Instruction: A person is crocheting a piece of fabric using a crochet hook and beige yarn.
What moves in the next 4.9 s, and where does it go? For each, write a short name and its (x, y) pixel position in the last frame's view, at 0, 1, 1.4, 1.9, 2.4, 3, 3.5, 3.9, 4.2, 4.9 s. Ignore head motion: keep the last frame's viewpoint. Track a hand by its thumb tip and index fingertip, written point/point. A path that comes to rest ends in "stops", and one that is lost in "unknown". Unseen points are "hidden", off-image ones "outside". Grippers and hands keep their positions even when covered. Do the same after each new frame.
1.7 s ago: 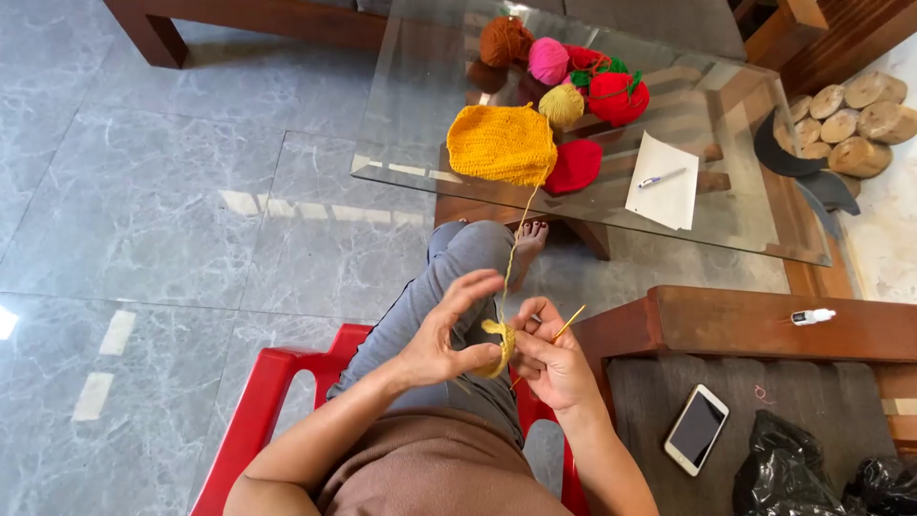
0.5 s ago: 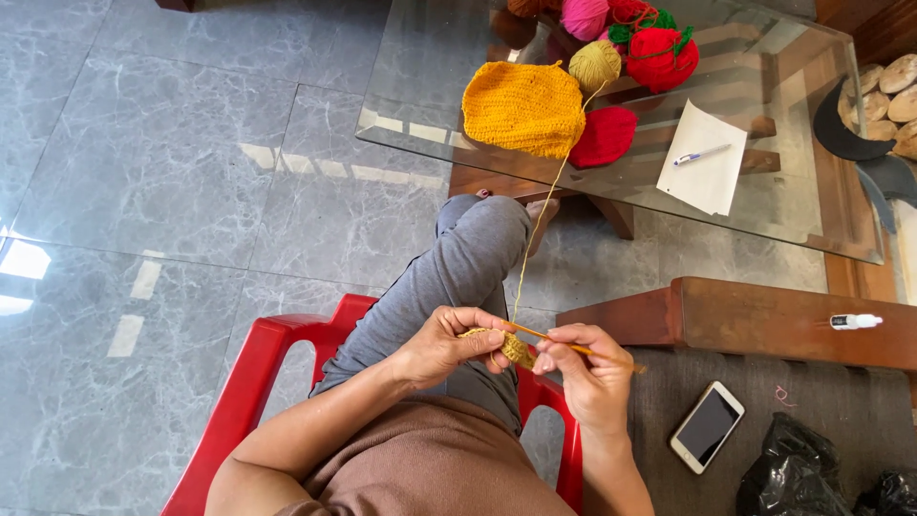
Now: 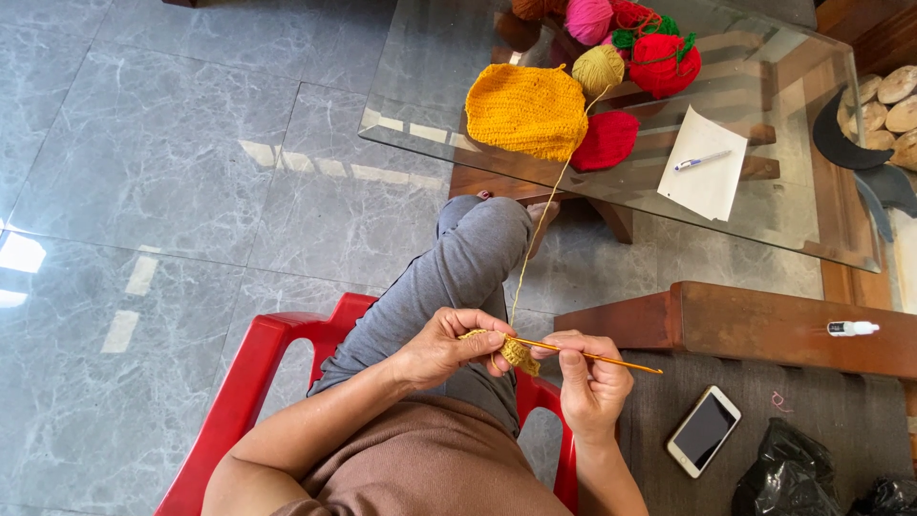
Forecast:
orange metal crochet hook: (585, 355) (570, 349) (562, 349) (600, 326) (576, 318) (585, 332) (592, 348) (595, 351) (595, 347) (589, 392)
small beige crochet piece: (514, 351) (497, 341) (503, 339) (539, 315) (524, 321) (535, 343) (551, 369) (555, 374) (557, 366) (558, 338)
left hand: (500, 339)/(514, 337) (504, 348)/(511, 330) (502, 346)/(508, 322) (448, 392)/(443, 378) (429, 437)/(414, 415) (485, 342)/(478, 339) (505, 307)/(494, 374) (518, 327)/(503, 329) (541, 378)/(568, 278) (576, 350)/(585, 298)
right hand: (568, 351)/(561, 347) (555, 343)/(543, 337) (544, 346)/(534, 337) (589, 319)/(576, 313) (563, 312)/(554, 309) (568, 327)/(556, 325) (590, 348)/(575, 346) (595, 350)/(579, 351) (593, 344)/(574, 342) (571, 371)/(573, 366)

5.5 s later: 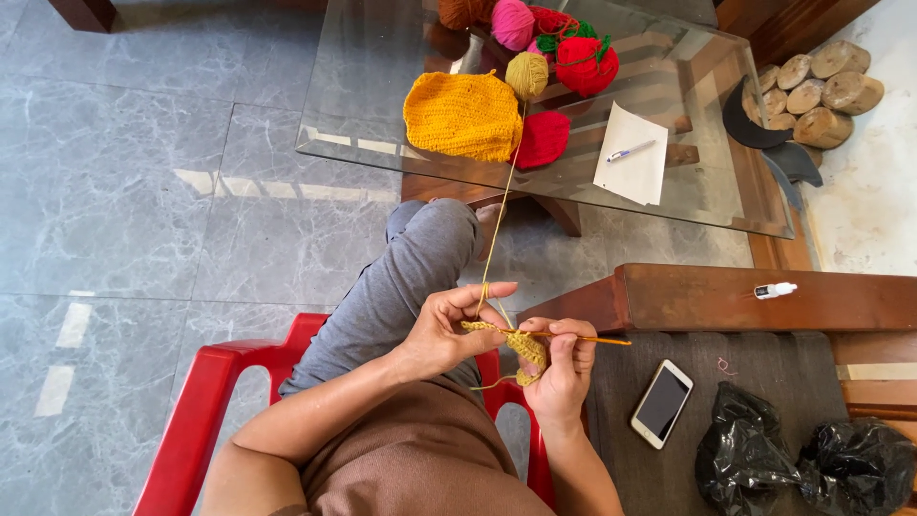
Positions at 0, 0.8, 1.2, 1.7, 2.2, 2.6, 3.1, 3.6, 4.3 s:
orange metal crochet hook: (566, 337) (527, 378) (554, 378) (561, 346) (559, 352) (543, 360) (570, 370) (568, 358) (589, 354)
small beige crochet piece: (523, 347) (485, 325) (512, 345) (504, 359) (515, 336) (503, 325) (509, 331) (520, 345) (549, 377)
left hand: (510, 343)/(516, 288) (491, 320)/(506, 289) (501, 328)/(506, 288) (510, 339)/(515, 295) (520, 336)/(515, 278) (532, 338)/(524, 274) (508, 328)/(514, 284) (514, 334)/(517, 291) (487, 360)/(469, 359)
right hand: (573, 338)/(558, 333) (515, 363)/(518, 350) (540, 370)/(540, 356) (559, 342)/(544, 335) (547, 343)/(538, 334) (528, 342)/(531, 336) (559, 362)/(559, 352) (559, 347)/(553, 344) (599, 353)/(581, 352)

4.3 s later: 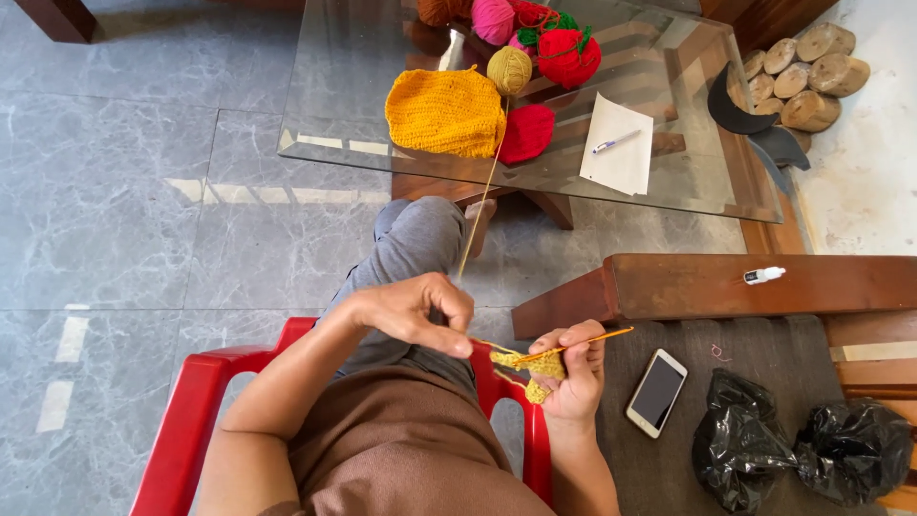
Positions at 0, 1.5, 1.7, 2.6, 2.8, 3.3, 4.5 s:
orange metal crochet hook: (576, 344) (567, 366) (572, 370) (560, 368) (572, 349) (522, 262) (487, 252)
small beige crochet piece: (537, 368) (511, 335) (509, 339) (480, 330) (488, 328) (465, 264) (443, 244)
yellow-orange crocheted hat: (446, 112) (446, 112) (446, 112) (446, 112) (446, 112) (446, 112) (445, 77)
left hand: (471, 354)/(453, 353) (505, 328)/(512, 261) (499, 327)/(512, 262) (492, 330)/(517, 278) (501, 331)/(519, 275) (477, 250)/(477, 258) (451, 233)/(459, 240)
right hand: (585, 342)/(568, 343) (556, 360)/(555, 347) (562, 364)/(560, 351) (555, 367)/(543, 347) (568, 344)/(559, 338) (493, 303)/(511, 234) (425, 84)/(441, 55)

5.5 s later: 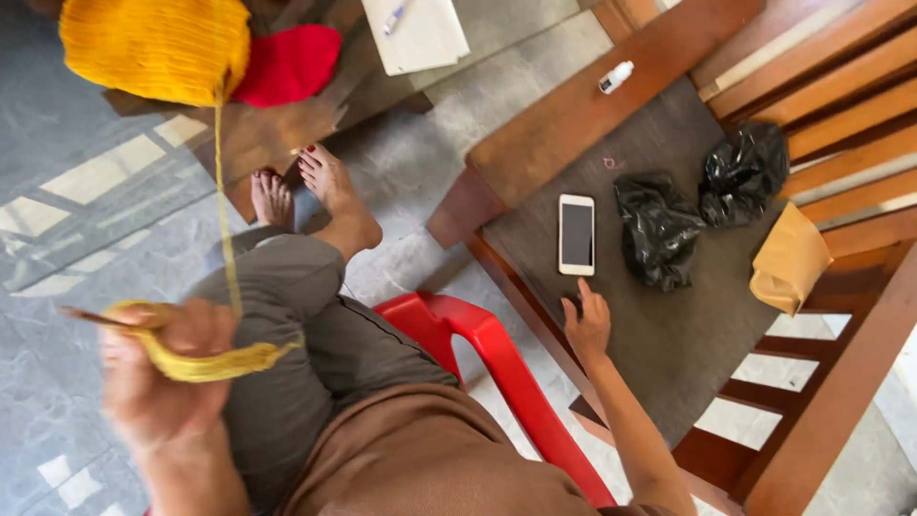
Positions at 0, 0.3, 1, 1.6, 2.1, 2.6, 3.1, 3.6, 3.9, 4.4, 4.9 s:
orange metal crochet hook: (97, 318) (143, 353) (389, 355) (421, 333) (414, 308) (439, 322) (425, 358) (435, 323) (433, 306) (440, 330) (417, 379)
small beige crochet piece: (193, 361) (216, 380) (329, 378) (355, 358) (404, 358) (393, 351) (356, 363) (393, 353) (403, 356) (398, 362) (358, 354)
left hand: (136, 342)/(149, 326) (158, 370)/(165, 350) (336, 372)/(334, 355) (374, 355)/(297, 316) (313, 383)/(310, 395) (392, 358)/(332, 288) (382, 359)/(328, 298) (380, 368)/(342, 310) (372, 370)/(342, 315) (368, 361)/(338, 314) (378, 346)/(337, 300)
right hand: (566, 299)/(580, 279) (575, 304)/(588, 289) (420, 381)/(405, 309) (389, 339)/(371, 335) (400, 327)/(390, 333) (419, 332)/(403, 321) (398, 348)/(390, 338) (415, 332)/(401, 323) (428, 309)/(415, 315) (421, 341)/(410, 335) (378, 365)/(376, 356)

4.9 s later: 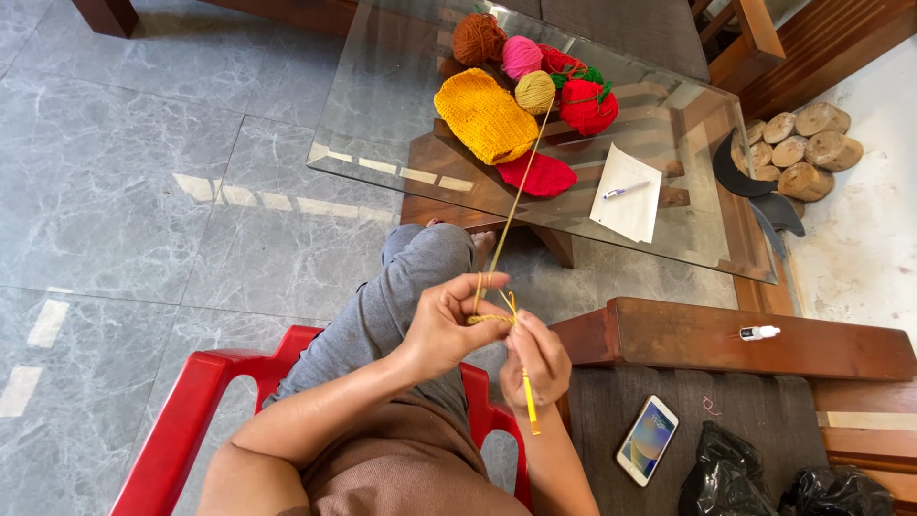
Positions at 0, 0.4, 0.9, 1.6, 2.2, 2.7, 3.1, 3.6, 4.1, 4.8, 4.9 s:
orange metal crochet hook: (523, 370) (553, 381) (556, 347) (586, 190) (557, 154) (535, 127) (537, 198) (553, 234) (516, 235) (511, 226) (511, 220)
small beige crochet piece: (494, 321) (513, 335) (515, 339) (542, 193) (495, 157) (510, 169) (521, 224) (513, 234) (482, 216) (475, 219) (471, 215)
left hand: (509, 329)/(508, 279) (501, 317)/(506, 287) (516, 338)/(515, 307) (475, 113)/(485, 103) outside (480, 173)/(517, 103) (476, 167)/(502, 155) (511, 214)/(488, 145) (499, 223)/(462, 157) (474, 195)/(449, 144) (466, 197)/(436, 141)
right hand: (506, 337)/(510, 330) (536, 363)/(539, 350) (539, 335)/(531, 329) (558, 184)/(557, 177) (499, 134)/(513, 128) (513, 138)/(518, 134) (528, 199)/(538, 195) (541, 231)/(552, 235) (501, 229)/(517, 224) (500, 225)/(502, 222) (503, 217)/(504, 216)

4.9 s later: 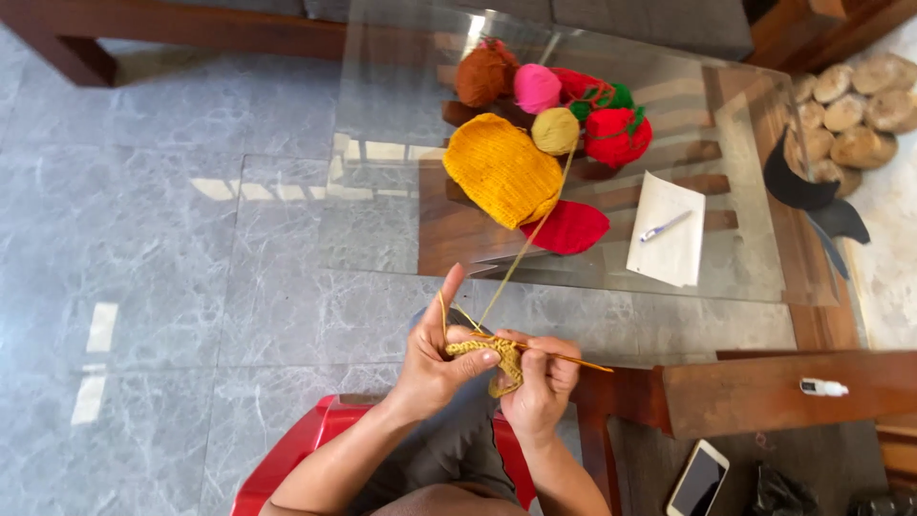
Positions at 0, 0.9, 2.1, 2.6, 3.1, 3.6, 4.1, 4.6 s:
orange metal crochet hook: (545, 353) (547, 375) (547, 384) (570, 400) (568, 399) (547, 359) (568, 347) (576, 348)
small beige crochet piece: (500, 358) (505, 374) (492, 368) (486, 377) (494, 379) (494, 356) (533, 379) (546, 382)
left hand: (494, 354)/(453, 269) (508, 375)/(475, 298) (491, 363)/(468, 286) (488, 364)/(482, 294) (491, 371)/(497, 303) (516, 358)/(482, 290) (481, 337)/(479, 280) (502, 330)/(492, 263)
right hand: (535, 349)/(536, 347) (535, 372)/(542, 367) (547, 390)/(545, 381) (559, 394)/(555, 391) (555, 394)/(552, 389) (537, 359)/(528, 353) (562, 351)/(554, 351) (571, 349)/(562, 354)

